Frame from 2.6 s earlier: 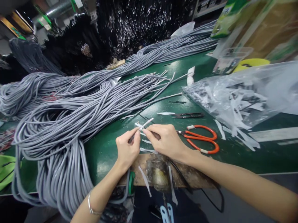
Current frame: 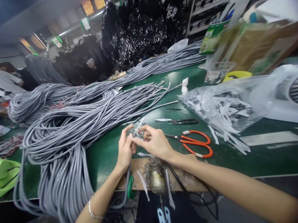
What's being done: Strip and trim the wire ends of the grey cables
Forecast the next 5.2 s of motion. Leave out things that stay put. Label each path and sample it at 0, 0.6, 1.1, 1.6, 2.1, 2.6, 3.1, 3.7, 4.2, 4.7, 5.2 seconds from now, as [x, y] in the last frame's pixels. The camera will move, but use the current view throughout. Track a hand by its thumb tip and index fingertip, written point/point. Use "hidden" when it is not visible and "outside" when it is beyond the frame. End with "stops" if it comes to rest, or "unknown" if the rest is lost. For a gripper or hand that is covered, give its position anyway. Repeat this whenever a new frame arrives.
grey cable with stripped end: [132, 139] [129, 137] [131, 140] [126, 142] [127, 137] [131, 142] [130, 143] [127, 139] [134, 130] [135, 132] [132, 133]
thin black stick: [146, 139] [155, 124] [150, 129] [151, 144] [149, 139] hidden hidden hidden hidden hidden [151, 119]
left hand: [134, 132]/[133, 128] [131, 133]/[132, 139] [137, 138]/[137, 141] [132, 136]/[132, 139] [130, 134]/[132, 138] [135, 139]/[137, 141] [132, 140]/[136, 140] [131, 136]/[133, 135] [140, 125]/[137, 123] [141, 127]/[141, 130] [135, 127]/[137, 129]
right hand: [134, 138]/[139, 135] [146, 122]/[151, 130] [134, 136]/[137, 136] [136, 143]/[136, 145] [139, 134]/[141, 144] [141, 133]/[143, 144] [139, 138]/[139, 146] [138, 129]/[138, 137] [144, 123]/[146, 118] [143, 122]/[142, 126] [144, 117]/[151, 129]

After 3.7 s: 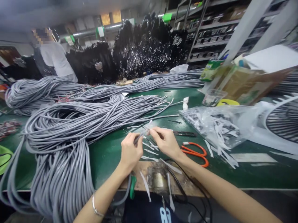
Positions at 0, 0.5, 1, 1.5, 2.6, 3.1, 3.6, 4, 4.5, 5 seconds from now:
grey cable with stripped end: [137, 139] [144, 132] [147, 133] [143, 134] [150, 139] [151, 138] [148, 136] [145, 134] [148, 139] [147, 134]
thin black stick: hidden hidden hidden [162, 125] [171, 125] [169, 126] [173, 123] hidden hidden hidden
left hand: [140, 137]/[143, 136] [151, 129]/[147, 127] [152, 130]/[151, 133] [149, 128]/[148, 131] [157, 134]/[152, 137] [156, 133]/[152, 131] [155, 132]/[142, 138] [151, 130]/[139, 136] [152, 133]/[141, 141] [151, 129]/[138, 135]
right hand: [150, 131]/[148, 139] [155, 127]/[156, 123] [157, 125]/[153, 129] [157, 122]/[159, 133] [154, 131]/[157, 127] [156, 129]/[155, 121] [167, 121]/[167, 119] [157, 130]/[155, 137] [155, 132]/[154, 138] [161, 117]/[161, 122]

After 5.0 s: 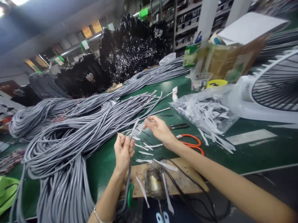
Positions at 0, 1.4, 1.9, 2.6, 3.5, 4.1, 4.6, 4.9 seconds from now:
grey cable with stripped end: [130, 140] [137, 147] [135, 146] [130, 143] [131, 146] [130, 144] [134, 144] [131, 144]
thin black stick: hidden [150, 127] [156, 124] [145, 140] [153, 131] [146, 145] stops
left hand: [131, 135]/[123, 143] [147, 149]/[142, 156] [145, 144]/[139, 135] [132, 136]/[132, 145] [136, 143]/[134, 141] [134, 141]/[135, 140] [137, 142]/[138, 141] [134, 141]/[134, 137]
right hand: [141, 119]/[144, 123] [140, 131]/[141, 133] [145, 125]/[145, 119] [133, 140]/[135, 145] [144, 125]/[145, 132] [137, 141]/[141, 150] [140, 136]/[141, 145] [139, 139]/[142, 147]

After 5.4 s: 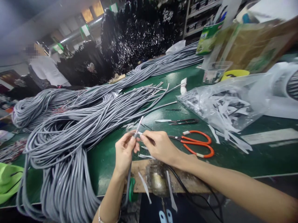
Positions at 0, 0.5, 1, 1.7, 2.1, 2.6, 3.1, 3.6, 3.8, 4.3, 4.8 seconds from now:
grey cable with stripped end: [134, 138] [138, 140] [125, 138] [131, 134] [134, 135] [134, 135] [137, 135] [137, 136] [138, 132] [142, 129] [140, 131]
thin black stick: [150, 140] [153, 136] [162, 126] hidden hidden hidden hidden hidden hidden hidden hidden
left hand: [138, 136]/[138, 132] [142, 138]/[142, 134] [129, 132]/[128, 138] [133, 131]/[135, 132] [134, 132]/[137, 134] [134, 133]/[136, 136] [138, 135]/[139, 136] [139, 135]/[141, 132] [139, 134]/[143, 129] [139, 137]/[147, 137] [142, 131]/[145, 135]
right hand: [142, 136]/[145, 145] [144, 131]/[146, 140] [151, 119]/[146, 120] [149, 126]/[150, 129] [147, 128]/[149, 132] [148, 127]/[149, 131] [147, 129]/[148, 135] [147, 126]/[150, 132] [148, 126]/[150, 132] [153, 119]/[155, 124] [173, 100]/[168, 105]

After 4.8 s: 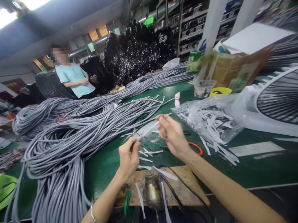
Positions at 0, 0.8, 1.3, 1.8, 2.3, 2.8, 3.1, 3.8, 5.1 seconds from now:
grey cable with stripped end: [136, 141] [139, 136] [134, 131] [141, 136] [136, 140] [132, 140] [133, 140] [136, 141] [132, 142]
thin black stick: hidden [163, 130] [162, 131] [161, 135] [154, 141] [156, 131] hidden hidden hidden
left hand: [138, 141]/[141, 145] [144, 131]/[144, 140] [138, 128]/[140, 128] [147, 133]/[145, 130] [138, 128]/[139, 134] [136, 138]/[138, 137] [136, 139]/[139, 138] [136, 140]/[141, 139] [136, 139]/[138, 136]
right hand: [162, 116]/[161, 118] [149, 132]/[147, 135] [151, 131]/[150, 130] [151, 130]/[145, 132] [150, 135]/[143, 138] [155, 131]/[156, 132] [149, 134]/[149, 137] [155, 135]/[149, 138] [146, 136]/[151, 141]

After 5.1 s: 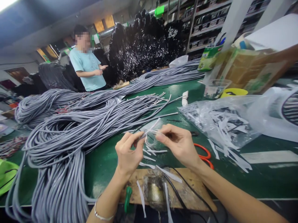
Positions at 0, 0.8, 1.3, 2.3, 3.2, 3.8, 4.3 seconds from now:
grey cable with stripped end: [138, 139] [133, 139] [139, 140] [133, 136] [142, 141] [140, 140] [143, 144]
thin black stick: hidden hidden hidden hidden hidden [169, 131] [164, 144]
left hand: [142, 136]/[144, 134] [138, 137]/[138, 145] [146, 139]/[142, 132] [136, 133]/[135, 128] [148, 139]/[150, 134] [148, 139]/[146, 131] [153, 144]/[150, 136]
right hand: [155, 135]/[159, 140] [218, 95]/[221, 110] [143, 135]/[149, 137] [163, 121]/[166, 120] [154, 135]/[161, 131] [159, 130]/[165, 128] [158, 132]/[149, 135]

